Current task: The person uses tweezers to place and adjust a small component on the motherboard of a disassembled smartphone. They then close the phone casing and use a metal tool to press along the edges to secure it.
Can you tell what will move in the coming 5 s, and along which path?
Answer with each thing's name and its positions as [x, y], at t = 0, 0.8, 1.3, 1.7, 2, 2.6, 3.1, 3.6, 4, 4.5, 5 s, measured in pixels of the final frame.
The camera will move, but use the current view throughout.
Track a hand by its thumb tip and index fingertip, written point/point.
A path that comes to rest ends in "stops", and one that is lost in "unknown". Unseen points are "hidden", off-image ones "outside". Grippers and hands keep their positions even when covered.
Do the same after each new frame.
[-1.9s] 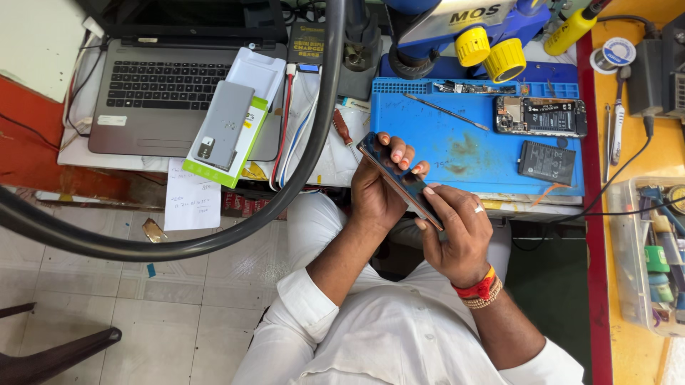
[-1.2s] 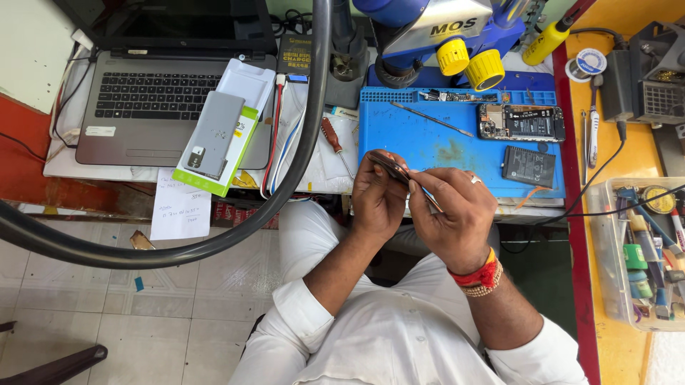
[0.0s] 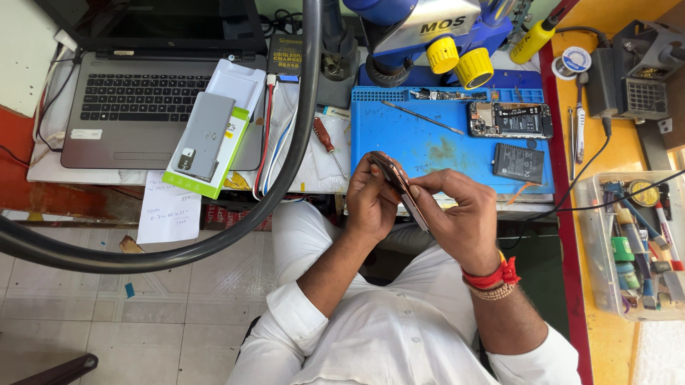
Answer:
black smartphone with rose-gold frame: [402, 191] [361, 178] [368, 159] [364, 158] [361, 158] [364, 160] [373, 162] [377, 158] [379, 157] [368, 159] [358, 158]
thin metal pry tool: [423, 118] [417, 127] [432, 210] [411, 210] [408, 211] [408, 217] [436, 168] [483, 200] [486, 162] [417, 212] [397, 217]
left hand: [373, 166]/[387, 159] [301, 153]/[336, 149] [321, 149]/[348, 135] [322, 151]/[348, 136] [322, 150]/[346, 136] [322, 152]/[348, 137] [321, 150]/[346, 137] [325, 152]/[351, 139] [328, 152]/[353, 138] [325, 151]/[348, 138] [320, 152]/[343, 139]
right hand: [414, 189]/[413, 183] [434, 127]/[442, 129] [387, 178]/[392, 178] [375, 174]/[377, 175] [368, 174]/[371, 176] [369, 176]/[372, 178] [410, 201]/[422, 181] [481, 181]/[473, 171] [464, 158]/[462, 162] [387, 184]/[396, 184] [362, 177]/[368, 176]

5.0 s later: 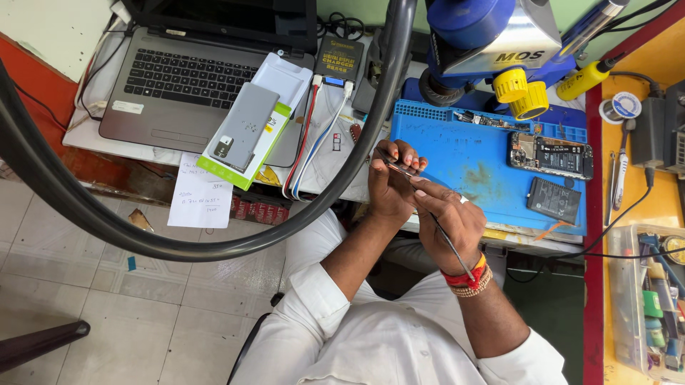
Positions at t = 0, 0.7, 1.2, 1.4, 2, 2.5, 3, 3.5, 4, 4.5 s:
black smartphone with rose-gold frame: [411, 175] [412, 177] [413, 173] [412, 175] [419, 175] [420, 176] [414, 196] [408, 215] [436, 205] [440, 197]
thin metal pry tool: [449, 243] [459, 230] [455, 233] [456, 220] [472, 203] [473, 217] [495, 164] stops
left hand: [373, 163]/[394, 152] [373, 163]/[396, 153] [382, 163]/[397, 152] [382, 163]/[398, 152] [385, 161]/[401, 153] [384, 162]/[400, 152] [361, 173]/[389, 172] [358, 187]/[421, 168] [399, 185]/[408, 147] [431, 182]/[429, 150]
right hand: [412, 195]/[422, 196] [418, 189]/[426, 192] [415, 185]/[426, 191] [416, 185]/[429, 190] [425, 179]/[442, 181] [424, 186]/[443, 188] [491, 176]/[503, 181] [431, 230]/[436, 205] [455, 230]/[464, 223] [448, 220]/[460, 216]

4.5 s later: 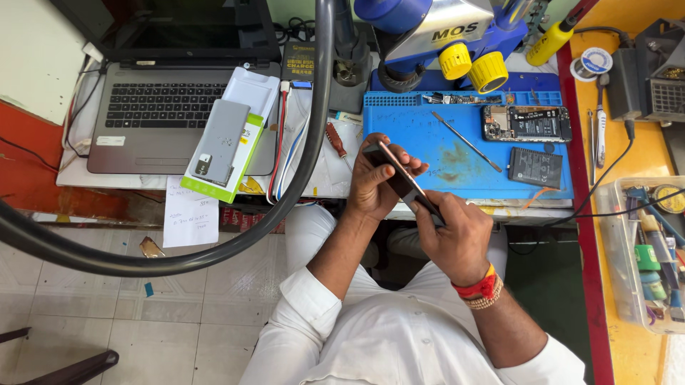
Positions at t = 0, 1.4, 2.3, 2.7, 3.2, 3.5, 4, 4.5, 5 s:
black smartphone with rose-gold frame: [402, 182] [386, 159] [382, 157] [386, 168] [401, 168] [408, 169] [410, 166] [406, 157] [412, 155]
thin metal pry tool: [466, 141] [466, 141] [466, 141] [466, 141] [466, 141] [466, 141] [466, 141] [464, 144] [475, 178]
left hand: [392, 168]/[387, 137] [389, 154]/[381, 136] [393, 160]/[384, 139] [391, 172]/[381, 152] [409, 171]/[399, 153] [420, 174]/[407, 156] [413, 162]/[401, 129] [411, 160]/[398, 136] [416, 157]/[401, 138]
right hand: [415, 203]/[424, 197] [399, 170]/[409, 157] [394, 169]/[405, 160] [397, 177]/[410, 172] [417, 178]/[430, 170] [428, 180]/[440, 172] [429, 184]/[447, 161] [485, 152]/[486, 154] [476, 166]/[485, 160]

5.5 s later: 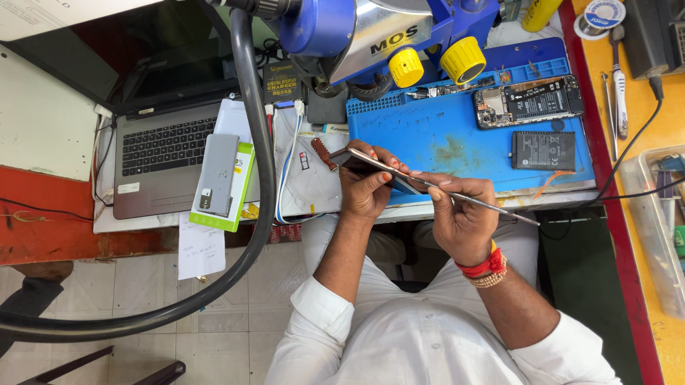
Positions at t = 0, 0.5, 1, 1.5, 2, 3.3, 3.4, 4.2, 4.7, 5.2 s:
black smartphone with rose-gold frame: [381, 172] [382, 172] [381, 173] [359, 191] [362, 158] [367, 160] [369, 162] [367, 165] stops
thin metal pry tool: [477, 202] [472, 208] [475, 209] [433, 145] stops
left hand: [388, 174]/[372, 155] [388, 174]/[372, 155] [388, 174]/[371, 154] [360, 192]/[345, 175] [361, 155]/[345, 140] [370, 162]/[352, 146] [375, 161]/[356, 146] [379, 166]/[361, 151] stops
right hand: [432, 190]/[448, 183] [426, 190]/[442, 185] [427, 191]/[443, 187] [443, 160]/[444, 154] [462, 156]/[467, 149] [495, 90]/[499, 98] [450, 146]/[447, 140] [394, 168]/[395, 163] [394, 170]/[395, 165] [395, 174]/[393, 168]

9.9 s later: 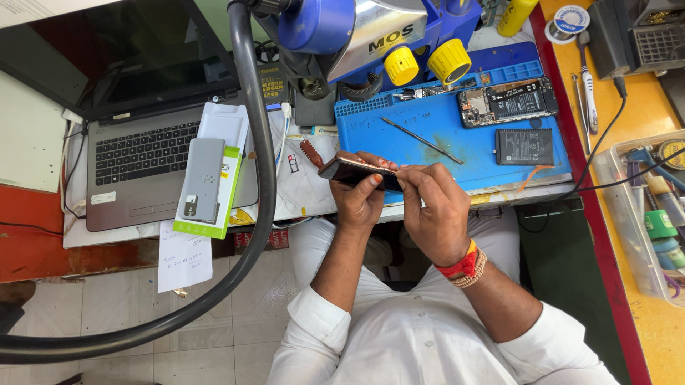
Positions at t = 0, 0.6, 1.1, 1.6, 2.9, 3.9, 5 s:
right hand: [402, 176]/[401, 170] [402, 178]/[399, 169] [402, 177]/[399, 169] [404, 177]/[403, 171] [404, 182]/[407, 182] [410, 183]/[408, 181] [381, 171]/[385, 164]

